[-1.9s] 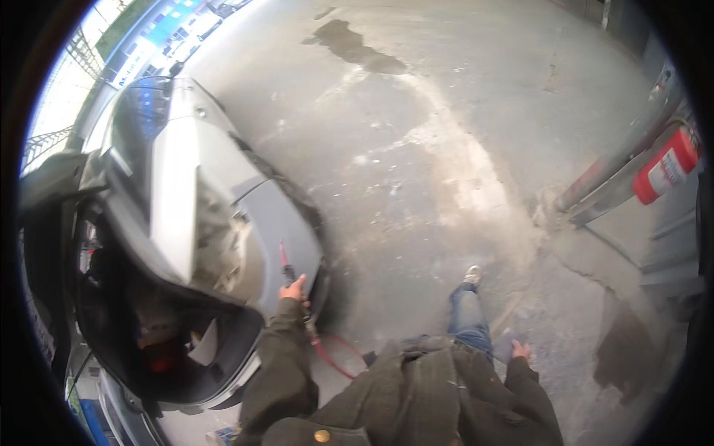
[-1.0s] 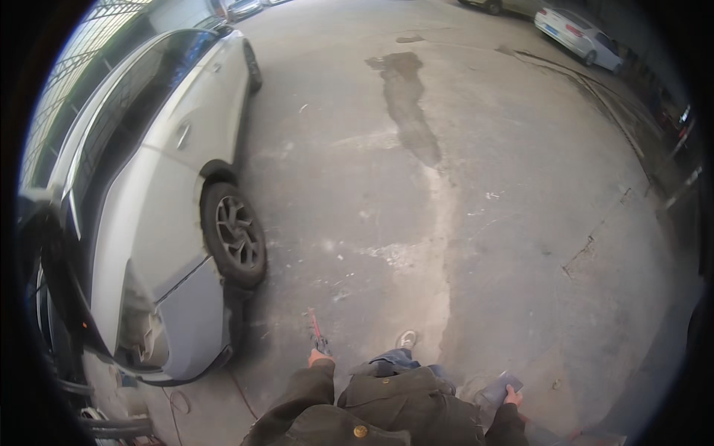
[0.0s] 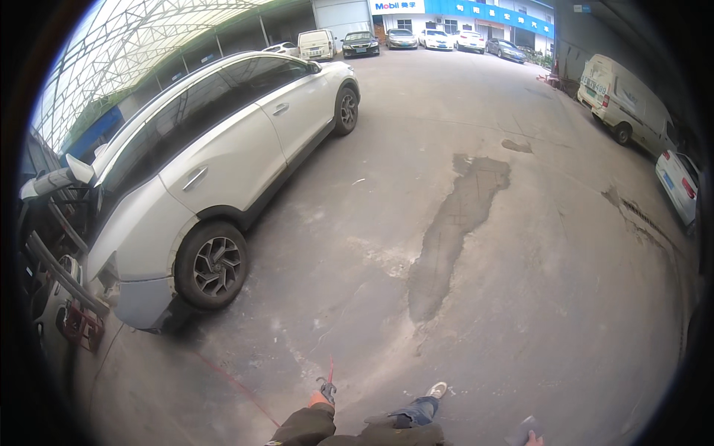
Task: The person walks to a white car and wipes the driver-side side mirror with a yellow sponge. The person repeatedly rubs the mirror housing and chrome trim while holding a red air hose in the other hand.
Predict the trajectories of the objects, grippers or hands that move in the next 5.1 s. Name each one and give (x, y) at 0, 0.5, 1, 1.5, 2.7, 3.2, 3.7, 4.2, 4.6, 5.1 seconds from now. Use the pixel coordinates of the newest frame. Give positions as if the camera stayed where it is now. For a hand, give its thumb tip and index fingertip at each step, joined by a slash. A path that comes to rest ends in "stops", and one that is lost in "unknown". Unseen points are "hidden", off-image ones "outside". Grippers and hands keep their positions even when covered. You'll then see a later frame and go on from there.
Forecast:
air blow gun with red nozzle and hose: (328, 389) (451, 291) (494, 295) (494, 250) (549, 285) (450, 190) (389, 122) (370, 109) (371, 109) (408, 95)
yellow and gray sanding sponge: (523, 433) hidden hidden hidden hidden hidden hidden hidden hidden (381, 94)
left hand: (331, 396)/(321, 395) (449, 303)/(440, 297) (499, 304)/(490, 303) (499, 263)/(490, 261) (551, 281)/(552, 287) (462, 193)/(458, 196) (399, 124)/(395, 125) (374, 111)/(371, 110) (374, 110)/(371, 109) (412, 92)/(410, 92)
right hand: (526, 429)/(534, 431) (577, 359)/(580, 365) (594, 255)/(597, 255) (587, 220)/(586, 219) (536, 180)/(532, 178) (491, 159)/(489, 159) (447, 125)/(447, 125) (424, 100)/(425, 100) (410, 102)/(410, 103) (380, 94)/(377, 94)

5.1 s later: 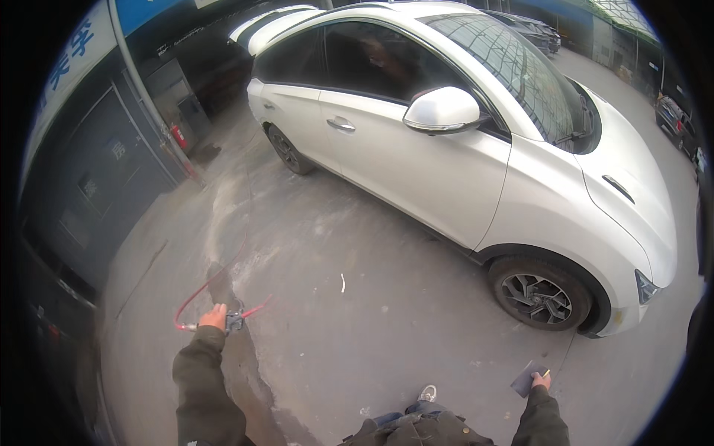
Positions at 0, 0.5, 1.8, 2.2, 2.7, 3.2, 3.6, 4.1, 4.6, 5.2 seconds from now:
air blow gun with red nozzle and hose: (234, 321) hidden (381, 383) (385, 309) (383, 244) (386, 235) (369, 208) (354, 198) (377, 222) (383, 227)
yellow and gray sanding sponge: (529, 380) (468, 404) (530, 321) (507, 305) (483, 288) (479, 243) (474, 245) (480, 223) (465, 123) (452, 105)
left hand: (221, 321)/(221, 317) outside (392, 384)/(384, 382) (399, 310)/(394, 311) (395, 244)/(389, 249) (400, 232)/(391, 236) (383, 207)/(375, 214) (368, 197)/(367, 201) (389, 221)/(383, 225) (391, 228)/(385, 230)
right hand: (528, 375)/(535, 370) (464, 405)/(471, 390) (527, 318)/(533, 311) (506, 300)/(509, 297) (485, 283)/(489, 278) (480, 237)/(483, 235) (475, 239)/(478, 238) (480, 220)/(487, 210) (467, 134)/(459, 111) (454, 113)/(444, 96)

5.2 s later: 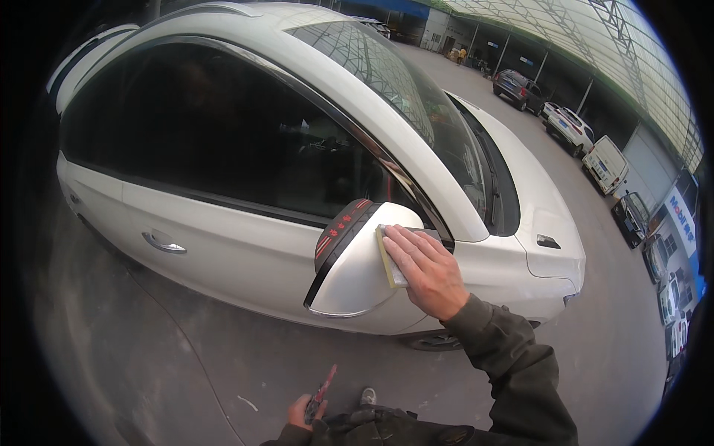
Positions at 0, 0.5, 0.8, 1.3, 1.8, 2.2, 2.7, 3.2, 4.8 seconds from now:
yellow and gray sanding sponge: (404, 255) (380, 283) (373, 284) (395, 251) (380, 276) (403, 251) (379, 292) (399, 279) (397, 245)
right hand: (404, 267)/(386, 239) (379, 291)/(355, 269) (377, 291)/(349, 270) (387, 271)/(363, 247) (378, 287)/(355, 264) (389, 277)/(371, 247) (368, 306)/(348, 285) (380, 296)/(368, 268) (398, 251)/(377, 223)

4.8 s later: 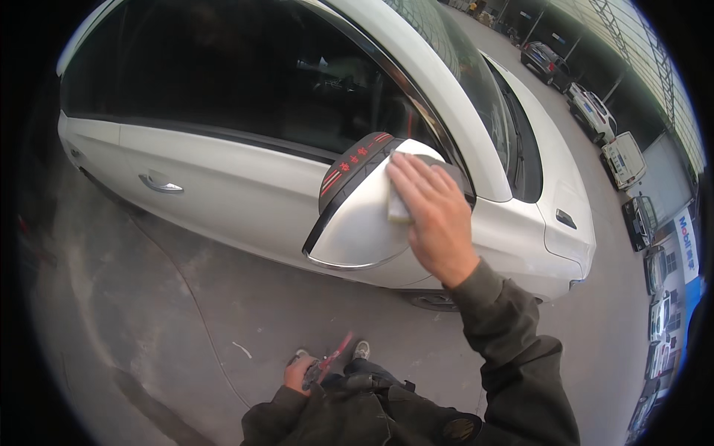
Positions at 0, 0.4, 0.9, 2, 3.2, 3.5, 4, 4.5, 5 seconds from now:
air blow gun with red nozzle and hose: (316, 370) (310, 374) (297, 378) (304, 363) (243, 333) (242, 336) (242, 340) (242, 338) (250, 336)
yellow and gray sanding sponge: (415, 190) (395, 231) (386, 222) (449, 281) (372, 254) (378, 250) (365, 257) (363, 262) (391, 232)
left hand: (328, 366)/(320, 362) (321, 372)/(314, 367) (308, 377)/(302, 371) (305, 373)/(302, 355) (255, 337)/(248, 334) (255, 341)/(247, 338) (254, 343)/(247, 340) (253, 341)/(246, 339) (261, 340)/(254, 337)
right hand: (415, 197)/(394, 161) (386, 255)/(371, 201) (372, 260)/(356, 205) (457, 270)/(451, 246) (340, 242)/(357, 248) (340, 244)/(357, 250) (334, 246)/(349, 249) (343, 245)/(357, 243) (358, 219)/(375, 212)

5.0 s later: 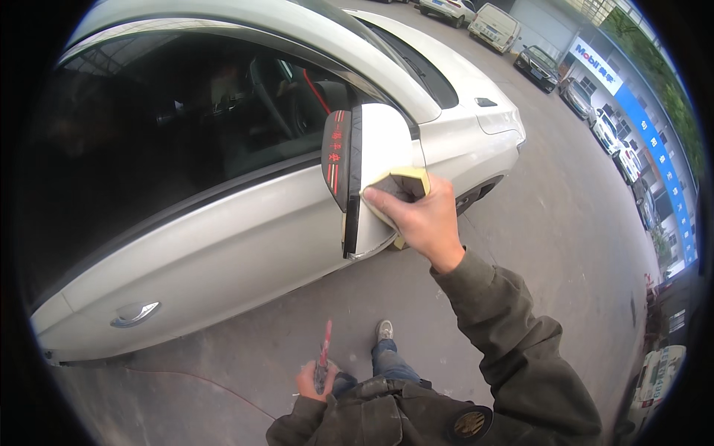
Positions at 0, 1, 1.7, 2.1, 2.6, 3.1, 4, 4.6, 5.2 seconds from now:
air blow gun with red nozzle and hose: (321, 372) (318, 372) (329, 363) (316, 365) (317, 370) (315, 367) (381, 350) (434, 333) (436, 342)
yellow and gray sanding sponge: (402, 185) (410, 80) (385, 136) (385, 161) (384, 180) (390, 145) (407, 178) (414, 156) (400, 162)
left hand: (333, 367)/(324, 370) (330, 367)/(321, 372) (337, 361)/(327, 366) (327, 362)/(318, 366) (327, 367)/(318, 366) (326, 364)/(316, 368) (385, 346)/(375, 350) (438, 335)/(428, 330) (441, 343)/(429, 340)
right hand: (368, 194)/(374, 180) (392, 97)/(395, 84) (399, 148)/(371, 116) (402, 163)/(369, 128) (396, 190)/(372, 150) (398, 155)/(373, 122) (407, 198)/(385, 198) (411, 171)/(403, 151) (394, 179)/(391, 157)

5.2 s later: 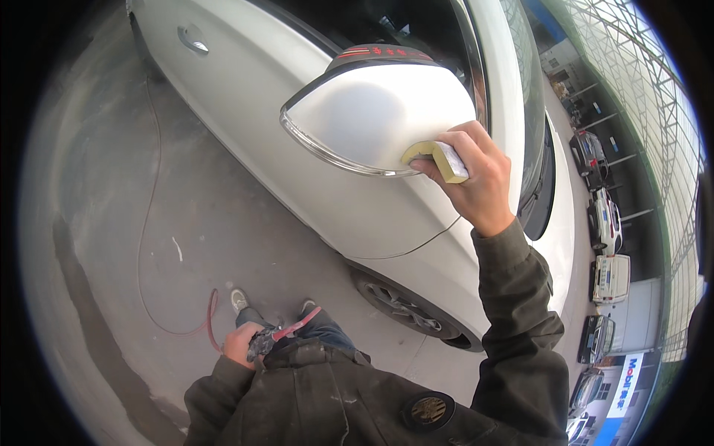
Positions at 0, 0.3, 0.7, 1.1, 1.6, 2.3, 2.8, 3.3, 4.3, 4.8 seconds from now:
air blow gun with red nozzle and hose: (263, 342) (309, 351) (337, 363) (337, 360) (334, 359) (340, 358) (336, 355) (326, 352) (284, 347) (279, 345)
yellow and gray sanding sponge: (437, 159) (438, 156) (432, 162) (429, 165) (425, 161) (436, 161) (398, 159) (403, 151) (375, 138) (369, 125)
left hand: (264, 349)/(262, 333) (310, 358)/(305, 343) (337, 370)/(333, 357) (336, 367)/(333, 355) (333, 366)/(329, 354) (338, 364)/(336, 352) (335, 361)/(332, 350) (326, 361)/(320, 346) (282, 354)/(280, 341) (277, 350)/(276, 338)
right hand: (415, 166)/(436, 144) (414, 163)/(436, 142) (400, 161)/(426, 145) (405, 160)/(425, 151) (402, 158)/(424, 149) (405, 161)/(428, 149) (373, 156)/(396, 149) (372, 149)/(394, 144) (349, 137)/(371, 135) (340, 126)/(364, 122)

